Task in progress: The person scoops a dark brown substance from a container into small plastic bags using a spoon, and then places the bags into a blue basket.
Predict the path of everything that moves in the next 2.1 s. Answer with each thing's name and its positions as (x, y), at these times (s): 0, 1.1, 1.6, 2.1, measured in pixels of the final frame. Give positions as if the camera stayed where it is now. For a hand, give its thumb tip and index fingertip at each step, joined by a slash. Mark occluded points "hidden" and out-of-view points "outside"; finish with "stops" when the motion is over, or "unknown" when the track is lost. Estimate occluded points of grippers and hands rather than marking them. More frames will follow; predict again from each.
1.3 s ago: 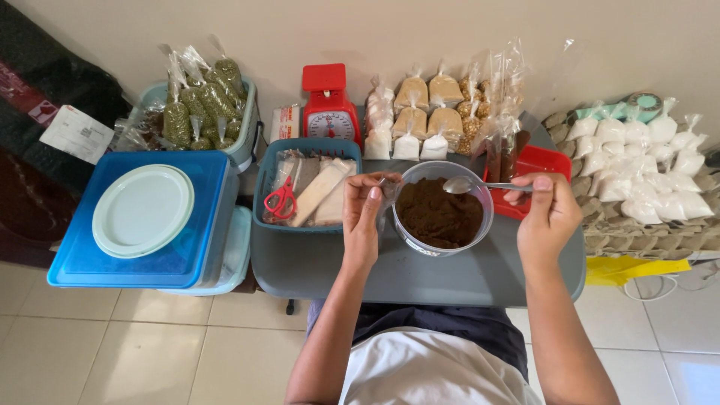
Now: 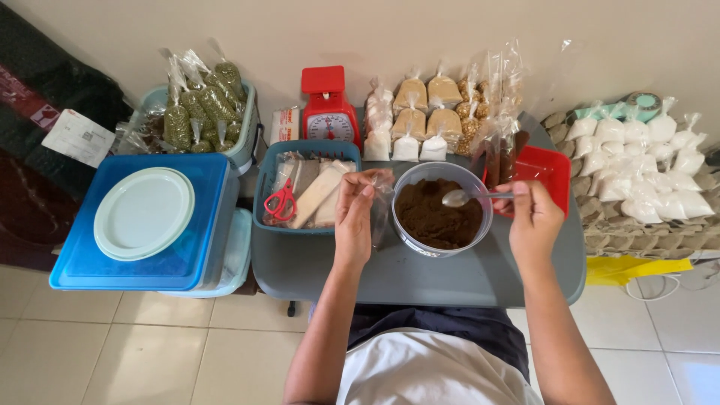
metal spoon: (481, 196) hidden (442, 218) (442, 218)
small clear plastic bag: (380, 208) (392, 212) (393, 220) (401, 191)
left hand: (368, 188)/(371, 186) (370, 189)/(373, 179) (371, 206)/(381, 194) (395, 246)/(389, 222)
right hand: (521, 180)/(500, 188) (403, 191)/(403, 186) (400, 200)/(396, 198) (428, 151)/(417, 158)

